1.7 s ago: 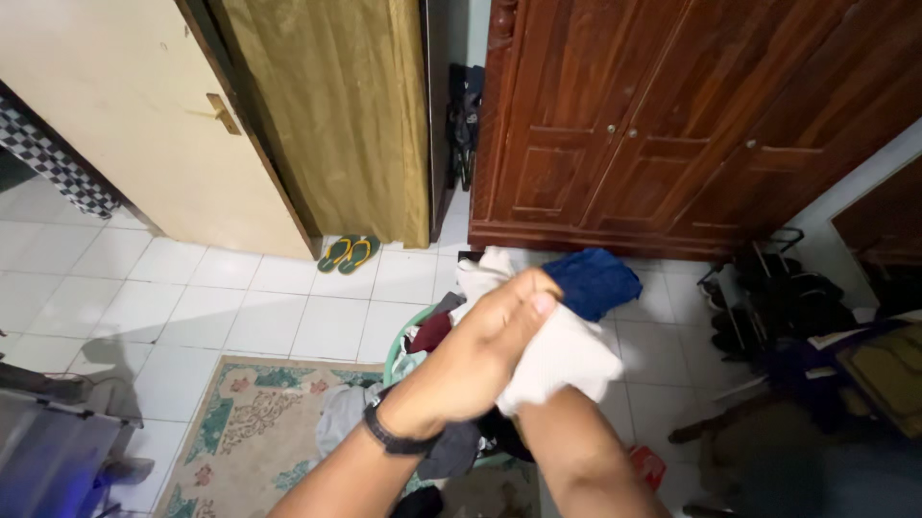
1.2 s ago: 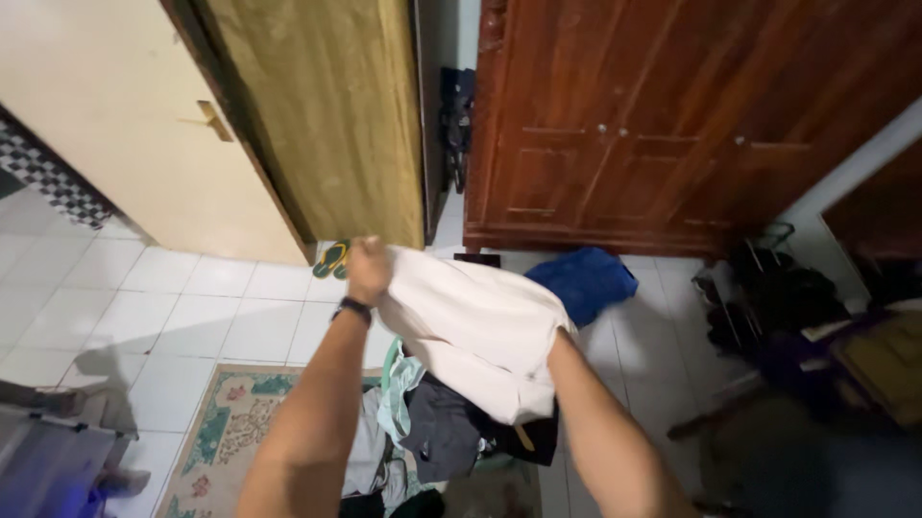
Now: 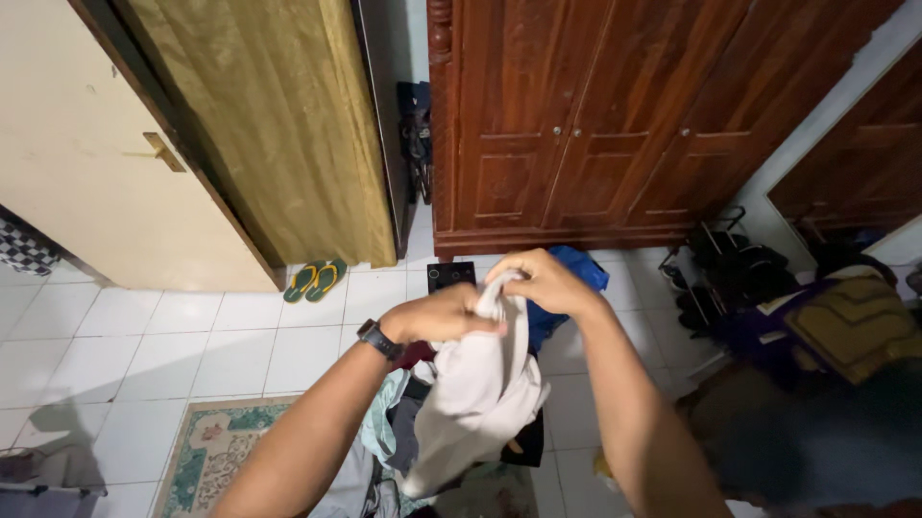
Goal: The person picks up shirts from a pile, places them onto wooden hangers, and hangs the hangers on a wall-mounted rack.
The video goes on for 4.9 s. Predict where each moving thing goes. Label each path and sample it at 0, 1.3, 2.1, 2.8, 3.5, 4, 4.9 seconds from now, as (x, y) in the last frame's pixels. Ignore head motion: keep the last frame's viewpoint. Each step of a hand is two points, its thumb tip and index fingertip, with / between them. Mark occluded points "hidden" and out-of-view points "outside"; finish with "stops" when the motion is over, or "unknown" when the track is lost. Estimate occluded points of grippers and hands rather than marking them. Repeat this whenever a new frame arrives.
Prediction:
cream henley shirt: (478, 388) (448, 320) (492, 321) (441, 367) (461, 342) (451, 336) (467, 319)
left hand: (501, 326)/(488, 334) (483, 257)/(463, 258) (446, 310)/(451, 297) (500, 273)/(495, 307) (470, 259)/(485, 276) (401, 253)/(386, 283) (460, 310)/(459, 275)
right hand: (504, 295)/(491, 285) (505, 300)/(479, 285) (554, 238)/(542, 230) (445, 322)/(442, 310) (439, 307)/(430, 305) (531, 284)/(522, 263) (492, 239)/(483, 225)

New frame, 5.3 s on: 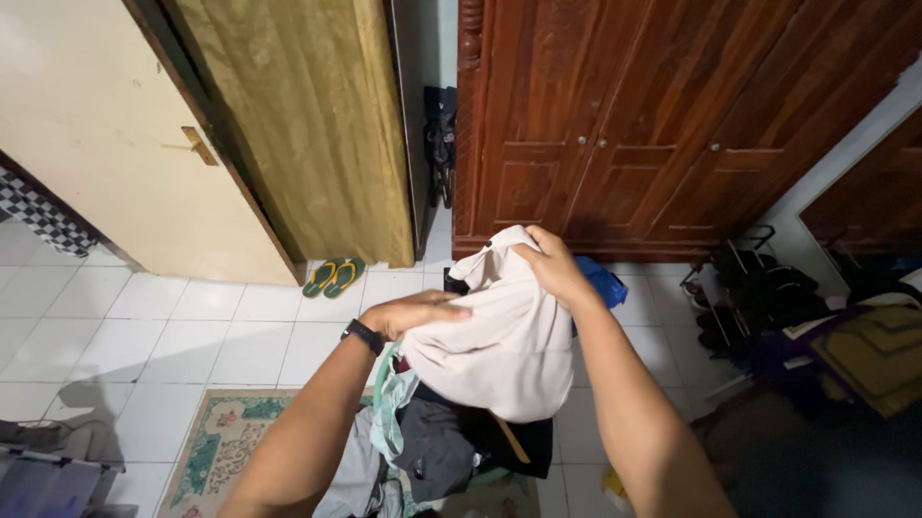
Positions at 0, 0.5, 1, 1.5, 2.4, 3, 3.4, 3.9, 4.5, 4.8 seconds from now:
cream henley shirt: (497, 334) (483, 376) (470, 348) (470, 315) (472, 299) (449, 295) (428, 314) (441, 347) (431, 382) (436, 382)
wooden hanger: (509, 436) (509, 436) (509, 436) (509, 436) (509, 436) (509, 436) (509, 436) (509, 436) (509, 436) (477, 380)
left hand: (462, 316)/(468, 311) (495, 272)/(480, 268) (456, 275)/(454, 271) (463, 267)/(453, 235) (381, 229)/(388, 221) (384, 236)/(397, 247) (375, 267)/(370, 259) (408, 304)/(408, 295) (429, 392)/(424, 382) (438, 391)/(430, 383)
right hand: (514, 245)/(510, 239) (499, 301)/(486, 304) (523, 287)/(496, 291) (509, 282)/(518, 283) (482, 251)/(477, 237) (539, 249)/(530, 245) (521, 276)/(511, 272) (500, 322)/(500, 309) (477, 389)/(480, 381) (467, 378)/(473, 372)

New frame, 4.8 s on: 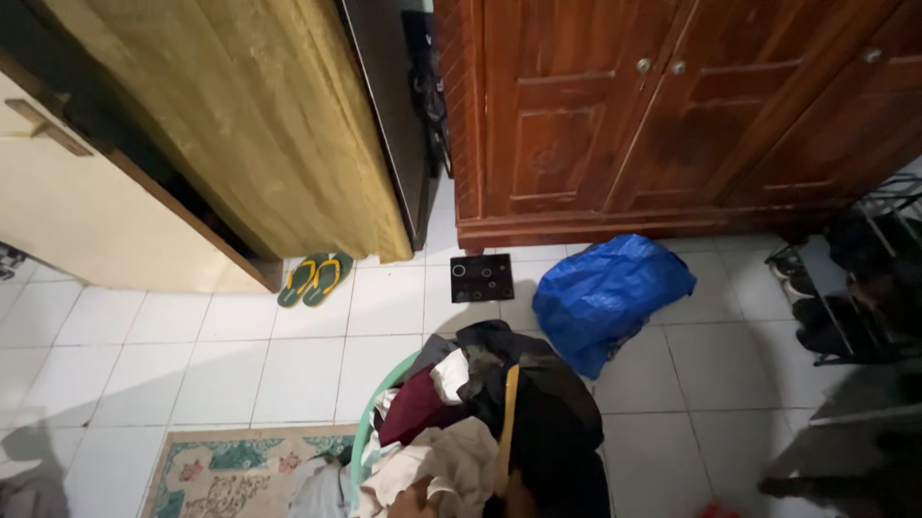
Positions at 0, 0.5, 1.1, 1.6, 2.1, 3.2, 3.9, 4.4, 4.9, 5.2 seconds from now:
cream henley shirt: (439, 468) (433, 495) outside outside outside outside outside outside hidden outside
wooden hanger: (503, 460) (547, 357) outside (634, 352) (658, 264) (461, 408) (612, 320) (739, 279) (689, 356) (558, 373)
left hand: (443, 487)/(431, 467) (415, 417)/(410, 407) (353, 431)/(412, 422) outside/(121, 322) (23, 506)/(89, 442) (240, 474)/(279, 421) outside outside unknown
right hand: (488, 459)/(496, 445) (552, 382)/(539, 385) unknown

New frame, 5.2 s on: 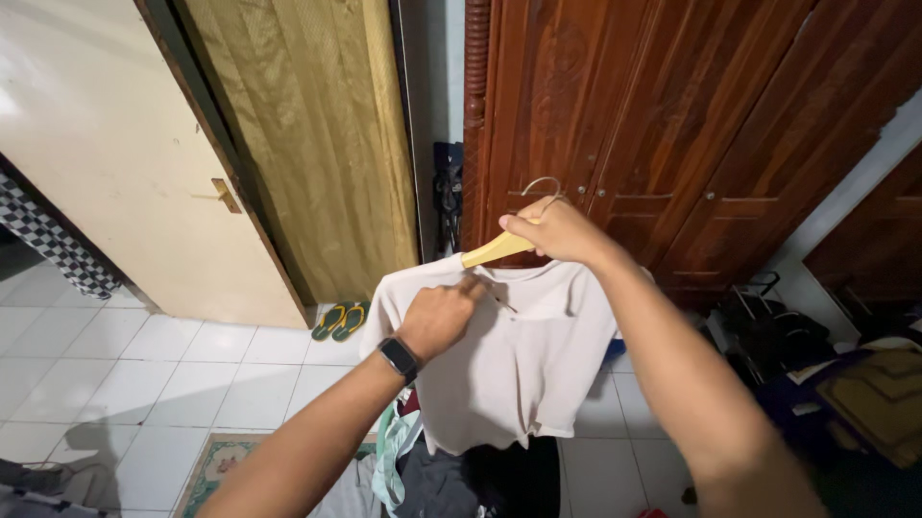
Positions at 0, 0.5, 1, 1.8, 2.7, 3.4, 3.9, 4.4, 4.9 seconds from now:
cream henley shirt: (504, 353) (501, 348) (480, 357) (462, 353) (440, 324) (468, 258) (426, 285) (400, 325) (208, 427)
wooden hanger: (511, 242) (487, 255) (490, 254) (491, 249) (472, 199) (470, 74) (438, 135) (390, 208) (124, 293)
left hand: (466, 312)/(483, 292) (457, 308)/(454, 307) (490, 309)/(492, 291) (449, 275)/(448, 260) (450, 231)/(429, 225) (445, 125)/(425, 120) (410, 165)/(398, 158) (343, 260)/(332, 229) (7, 426)/outside
right hand: (504, 220)/(516, 242) (479, 237)/(504, 250) (478, 235)/(489, 251) (502, 280)/(530, 282) (472, 295)/(476, 304) (507, 384)/(501, 377) (540, 306)/(553, 299) (405, 229)/(410, 202) (269, 299)/(277, 284)

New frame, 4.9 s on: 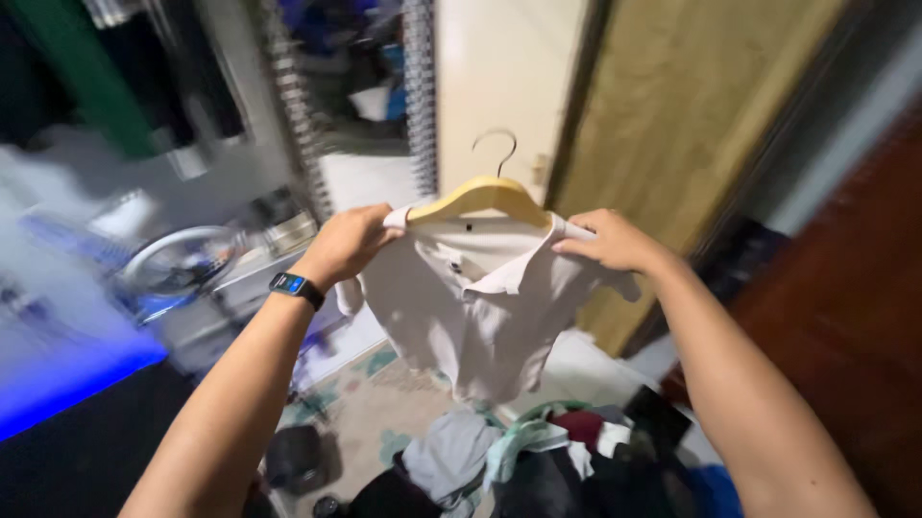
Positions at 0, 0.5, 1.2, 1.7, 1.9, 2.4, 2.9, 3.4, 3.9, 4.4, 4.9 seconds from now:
cream henley shirt: (473, 309) (336, 330) (248, 321) (210, 258) (196, 237) (153, 150) (127, 71) (107, 13) outside outside outside
wooden hanger: (486, 194) (252, 161) (72, 137) outside outside outside outside outside outside outside outside
left hand: (402, 234)/(391, 228) (172, 245)/(144, 241) (9, 239)/outside outside outside outside outside outside outside outside outside
right hand: (556, 251)/(564, 245) (391, 227)/(392, 218) (248, 189)/(254, 191) (185, 121)/(193, 116) (163, 92)/(171, 83) (112, 4)/outside outside outside outside outside outside

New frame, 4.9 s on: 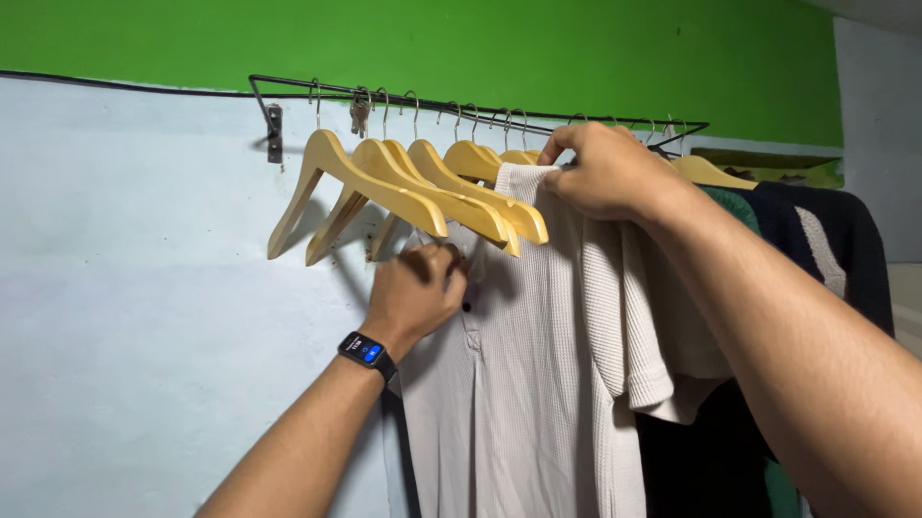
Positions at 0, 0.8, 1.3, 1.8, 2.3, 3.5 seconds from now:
wooden hanger: (470, 160) (486, 108) (486, 108) (486, 108) hidden hidden
left hand: (454, 272)/(445, 272) (564, 496)/(511, 475) outside outside outside/(684, 515) outside
right hand: (545, 177)/(546, 167) (606, 176)/(661, 143) (632, 436)/(661, 461) (661, 471)/(669, 485) outside/(701, 517) outside

